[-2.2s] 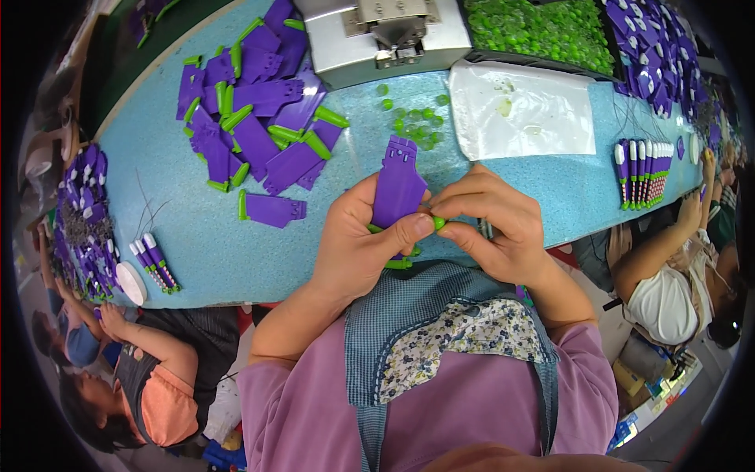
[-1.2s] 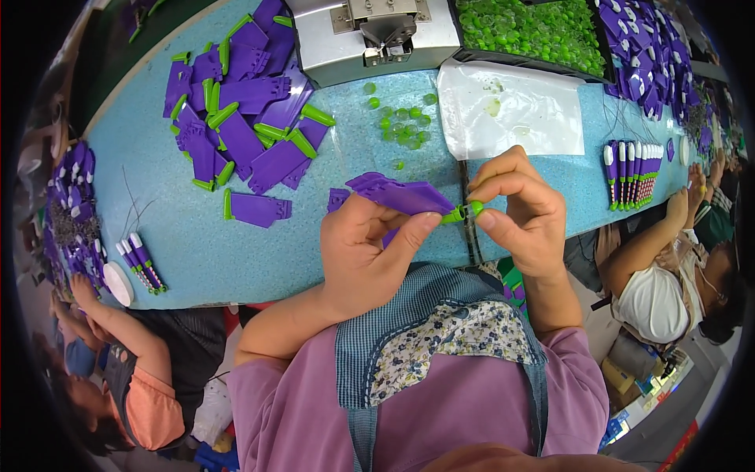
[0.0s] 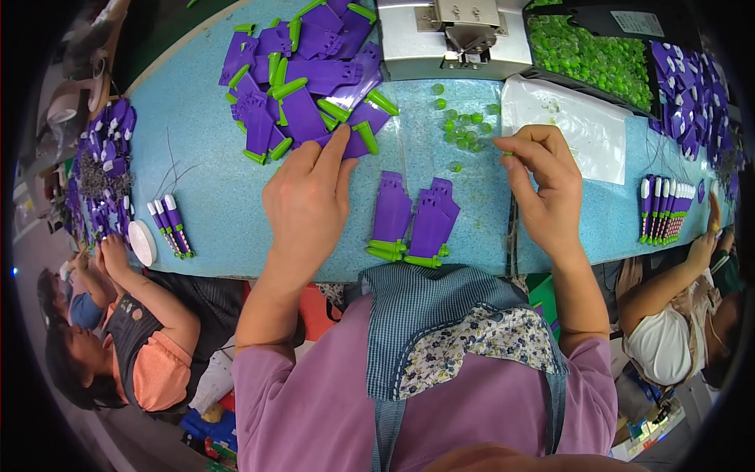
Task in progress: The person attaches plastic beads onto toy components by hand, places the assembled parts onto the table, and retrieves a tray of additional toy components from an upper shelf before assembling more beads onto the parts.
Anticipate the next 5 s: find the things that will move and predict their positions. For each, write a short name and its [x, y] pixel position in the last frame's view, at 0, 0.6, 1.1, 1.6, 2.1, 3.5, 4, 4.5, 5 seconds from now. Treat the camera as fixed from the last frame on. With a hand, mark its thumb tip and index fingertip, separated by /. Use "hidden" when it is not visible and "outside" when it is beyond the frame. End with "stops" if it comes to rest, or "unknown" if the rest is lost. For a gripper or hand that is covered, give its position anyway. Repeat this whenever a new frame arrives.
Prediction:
purple toy panel with green tube: [342, 144] [410, 196] [446, 193] [465, 186] [471, 195] [369, 194] stops
purple toy panel with green tube: [307, 189] [307, 189] [307, 189] [307, 189] [307, 189] [303, 205] [441, 188] [446, 181] [461, 191]
green plastic bead: [507, 155] [487, 224] [477, 234] [571, 153] [534, 219] [365, 233] hidden hidden hidden
green plastic bead: hidden hidden hidden hidden hidden [505, 170] [480, 231] [573, 158] [545, 205]
left hand: [348, 159]/[343, 135] [397, 192]/[396, 185] [470, 232]/[448, 153] [456, 201]/[467, 192] [483, 223]/[482, 201] [289, 212]/[289, 193] [470, 224]/[462, 197] [449, 195]/[461, 186] [478, 224]/[476, 191]
right hand: [508, 161]/[502, 142] [471, 239]/[486, 209] [476, 250]/[488, 220] [575, 163]/[581, 153] [529, 228]/[537, 209] [504, 178]/[499, 162] [476, 242]/[481, 217] [570, 169]/[577, 159] [538, 212]/[545, 195]

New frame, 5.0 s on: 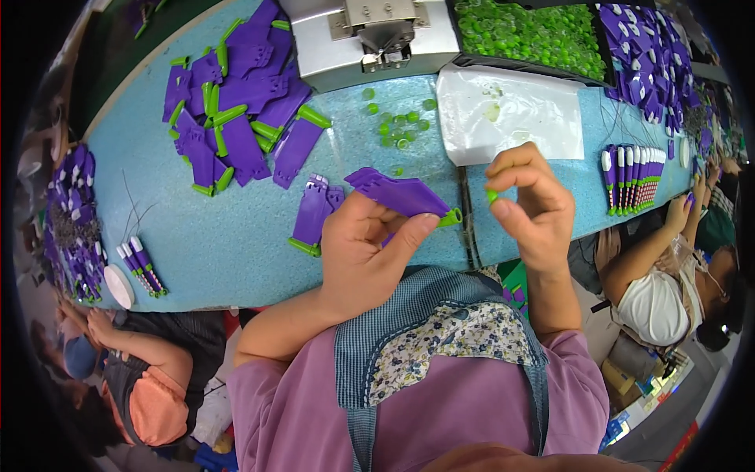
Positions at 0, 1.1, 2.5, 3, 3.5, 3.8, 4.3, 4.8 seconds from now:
purple toy panel with green tube: [399, 196] [338, 235] stops
purple toy panel with green tube: [298, 145] [298, 145] [402, 190] [396, 186] [395, 203] [391, 208] [272, 198] [298, 203]
purple toy panel with green tube: [243, 145] [243, 145] [243, 145] [243, 145] [243, 145] [243, 145] [243, 145] [243, 166]
green plastic bead: [492, 196] [346, 272] hidden hidden hidden hidden hidden hidden
green plastic bead: hidden hidden [441, 218] [518, 137] [457, 217] [440, 230] [296, 235] [312, 246]
left hand: [422, 227]/[415, 194] [308, 220]/[304, 208] [417, 214]/[413, 170] [408, 215]/[411, 189] [421, 228]/[413, 209] [412, 232]/[408, 211] [273, 216]/[264, 196] [263, 172]/[246, 165]
right hand: [486, 204]/[491, 186] [433, 134]/[428, 123] [448, 221]/[455, 200] [522, 147]/[527, 136] [457, 227]/[462, 209] [438, 241]/[447, 227] [438, 112]/[434, 101] [462, 139]/[455, 121]

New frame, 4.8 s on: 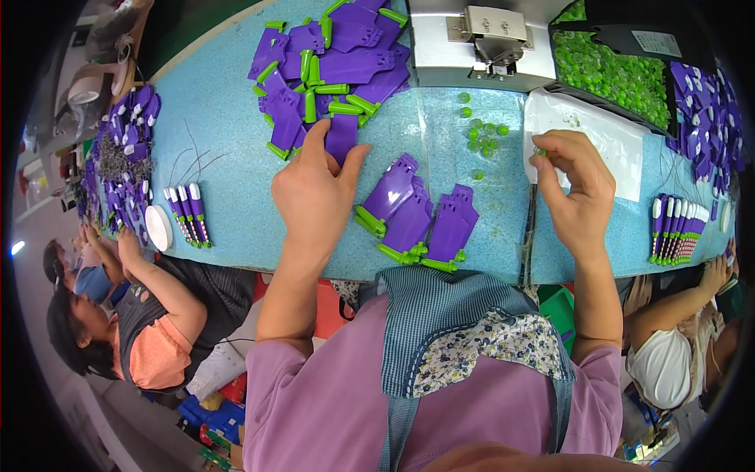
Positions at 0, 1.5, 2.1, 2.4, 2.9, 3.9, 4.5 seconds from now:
purple toy panel with green tube: [341, 136] [489, 188] [483, 202] [484, 201] [385, 185] [374, 187] [374, 187]
purple toy panel with green tube: [284, 125] [284, 125] [284, 125] [284, 125] [284, 125] [459, 186] [474, 184]
green plastic bead: [541, 153] [586, 166] [529, 230] [512, 234] hidden hidden hidden
green plastic bead: hidden hidden hidden hidden hidden [499, 226] [592, 167]
left hand: [348, 148]/[333, 137] [479, 212]/[490, 196] [497, 232]/[493, 208] [489, 231]/[489, 206] [357, 174]/[357, 169] [486, 219]/[479, 194] [467, 194]/[482, 185]
right hand: [541, 160]/[539, 142] [590, 174]/[596, 164] [524, 238]/[532, 221] [505, 244]/[513, 234] [514, 140]/[511, 130] [495, 235]/[507, 213] [593, 177]/[599, 169]

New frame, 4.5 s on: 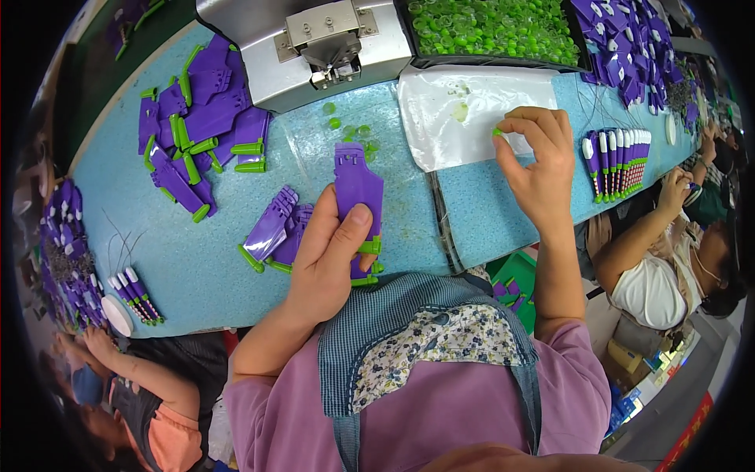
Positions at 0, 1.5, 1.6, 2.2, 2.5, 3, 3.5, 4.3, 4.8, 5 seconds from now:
purple toy panel with green tube: [357, 198] [276, 230] [276, 230] hidden hidden hidden hidden hidden hidden hidden
purple toy panel with green tube: [179, 189] [179, 189] [179, 189] [207, 204] [342, 198] [362, 194] [358, 196] [362, 216] [256, 217] [237, 212]
green plastic bead: hidden hidden hidden [412, 186] [398, 225] [409, 224] [496, 130] [421, 232] hidden hidden
left hand: [355, 210]/[372, 194] [268, 249]/[258, 240] [259, 245]/[249, 236] [215, 219]/[216, 206] [388, 230]/[369, 199] [387, 222]/[388, 199] [371, 225]/[373, 191] [392, 241]/[383, 218] [241, 216]/[238, 209] [205, 195]/[197, 190]
right hand: [501, 141]/[505, 130] [382, 165]/[379, 158] [382, 164]/[379, 157] [416, 191]/[400, 176] [409, 226]/[390, 200] [412, 234]/[417, 212] [501, 138]/[505, 129] [420, 244]/[426, 229] [384, 189]/[375, 183] [387, 184]/[378, 178]

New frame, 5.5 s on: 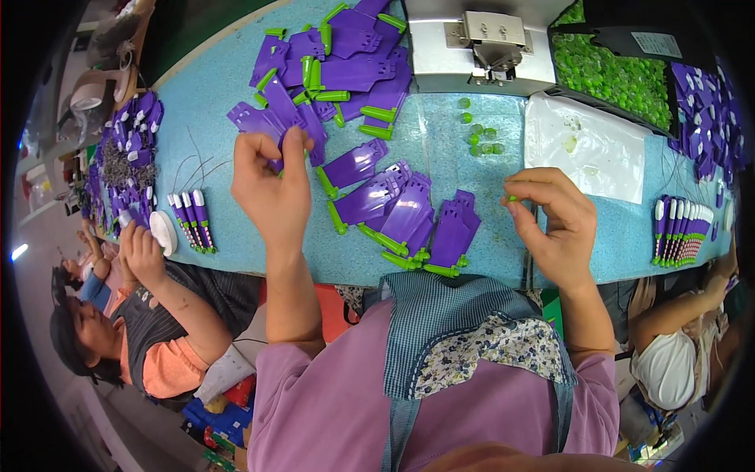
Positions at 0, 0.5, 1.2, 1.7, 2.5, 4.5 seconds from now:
purple toy panel with green tube: [260, 124] [450, 191] [475, 192] [482, 205] [382, 195] hidden
purple toy panel with green tube: [282, 104] [282, 104] [282, 104] [282, 104] [282, 104] [480, 200]
green plastic bead: [512, 198] [493, 230] [588, 165] [543, 232] hidden hidden
left hand: [291, 128]/[281, 151] [484, 228]/[457, 151] [473, 217]/[485, 195] [502, 233]/[496, 212] [368, 210]/[365, 199] [476, 205]/[487, 199]
right hand: [512, 207]/[510, 189] [494, 239]/[505, 213] [594, 176]/[599, 168] [536, 244]/[543, 224] [503, 159]/[505, 149] [592, 180]/[598, 170]

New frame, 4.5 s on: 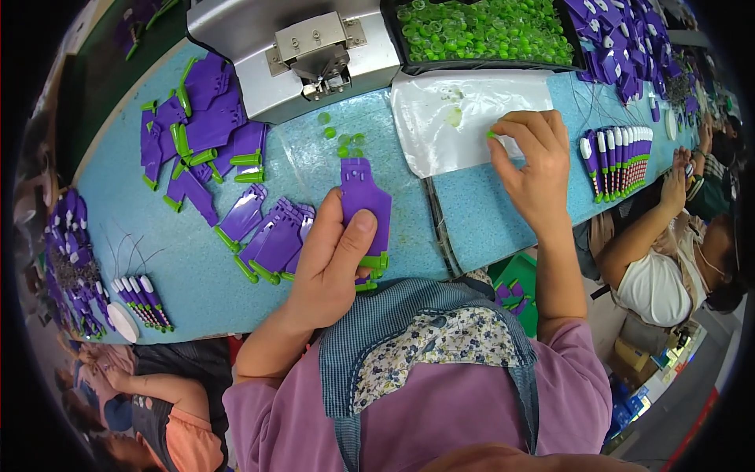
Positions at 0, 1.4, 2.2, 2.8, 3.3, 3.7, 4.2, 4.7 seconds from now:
purple toy panel with green tube: [365, 212] [302, 235] [305, 255] hidden hidden hidden hidden hidden
purple toy panel with green tube: [198, 195] [198, 195] [194, 194] [348, 215] [349, 209] [359, 204] [372, 218] [313, 223]
green plastic bead: [491, 135] [323, 274] hidden hidden hidden hidden hidden hidden
green plastic bead: hidden hidden hidden [392, 238] [480, 147] [484, 150] [432, 233] [350, 259]
left hand: [362, 220]/[376, 207] [302, 259]/[286, 232] [191, 211]/[199, 204] [383, 236]/[347, 167] [355, 211]/[372, 204] [382, 232]/[377, 198] [396, 244]/[385, 222] [310, 249]/[302, 229]
right hand: [496, 145]/[499, 133] [386, 153]/[378, 140] [418, 167]/[400, 157] [396, 241]/[388, 221] [483, 160]/[486, 146] [488, 159]/[490, 146] [430, 245]/[433, 227] [376, 237]/[378, 218]

